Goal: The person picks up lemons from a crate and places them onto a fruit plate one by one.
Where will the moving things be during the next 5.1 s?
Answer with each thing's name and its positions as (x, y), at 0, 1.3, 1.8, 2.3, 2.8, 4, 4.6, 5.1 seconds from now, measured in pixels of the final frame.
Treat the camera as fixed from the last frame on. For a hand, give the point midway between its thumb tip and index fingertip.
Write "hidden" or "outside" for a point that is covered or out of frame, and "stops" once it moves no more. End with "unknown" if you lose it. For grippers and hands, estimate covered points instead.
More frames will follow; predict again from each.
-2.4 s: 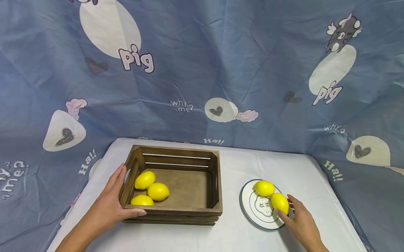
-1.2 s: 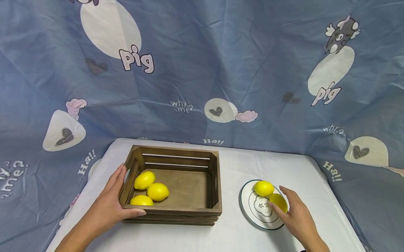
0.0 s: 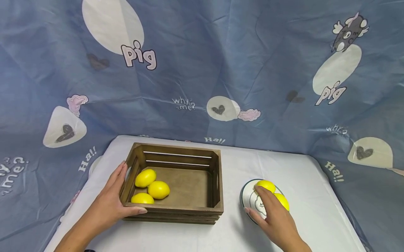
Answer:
right hand: (247, 198) (212, 185) (198, 180) (183, 181) (168, 179) (149, 186) (148, 191) (153, 196)

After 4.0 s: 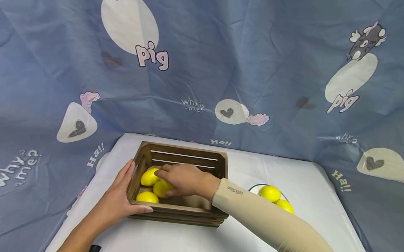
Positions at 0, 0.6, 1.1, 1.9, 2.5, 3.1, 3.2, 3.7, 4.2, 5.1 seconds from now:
yellow lemon: (163, 188) (163, 189) (163, 189) (169, 192) (170, 193) (170, 193) (170, 193) (171, 191) (170, 187) (176, 187)
right hand: (156, 186) (154, 190) (159, 196) (164, 194) (167, 194) (167, 193) (167, 194) (167, 192) (166, 188) (171, 187)

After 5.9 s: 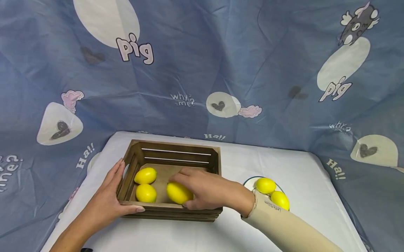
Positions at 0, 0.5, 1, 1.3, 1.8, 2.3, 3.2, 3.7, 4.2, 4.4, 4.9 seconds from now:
yellow lemon: (179, 193) (181, 193) (182, 192) (184, 193) (190, 196) (198, 203) (214, 211) (228, 214) (246, 210) (251, 209) (265, 210)
right hand: (172, 192) (174, 192) (175, 193) (178, 193) (184, 196) (191, 203) (207, 211) (222, 213) (239, 210) (245, 208) (258, 209)

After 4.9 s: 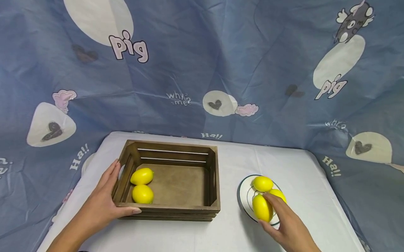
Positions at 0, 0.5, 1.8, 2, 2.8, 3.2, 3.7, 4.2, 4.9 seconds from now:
yellow lemon: (263, 209) (270, 211) (271, 212) (270, 212) (268, 212) stops
right hand: (256, 208) (262, 211) (264, 211) (264, 211) (262, 212) (261, 211) (260, 211) (260, 209) (253, 196)

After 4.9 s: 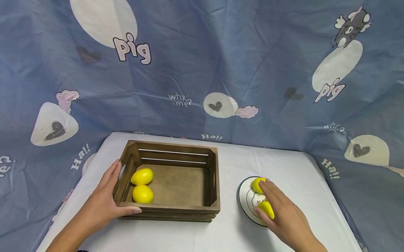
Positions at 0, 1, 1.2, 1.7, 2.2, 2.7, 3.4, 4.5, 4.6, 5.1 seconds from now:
right hand: (253, 196) (211, 183) (198, 183) (169, 181) (152, 186) (138, 194) (139, 197) (147, 196) stops

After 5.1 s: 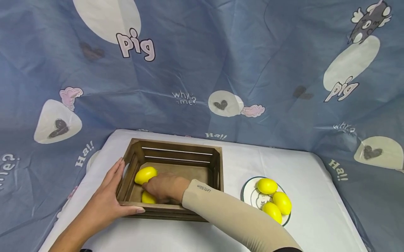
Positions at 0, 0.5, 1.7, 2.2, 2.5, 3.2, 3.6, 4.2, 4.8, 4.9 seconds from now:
yellow lemon: (150, 196) (150, 196) (152, 195) (147, 194) (145, 193) (145, 191) (146, 190) (156, 187) (172, 183) (175, 182)
right hand: (149, 197) (149, 198) (154, 198) (146, 196) (144, 196) (143, 192) (145, 192) (152, 189) (165, 182) (168, 182)

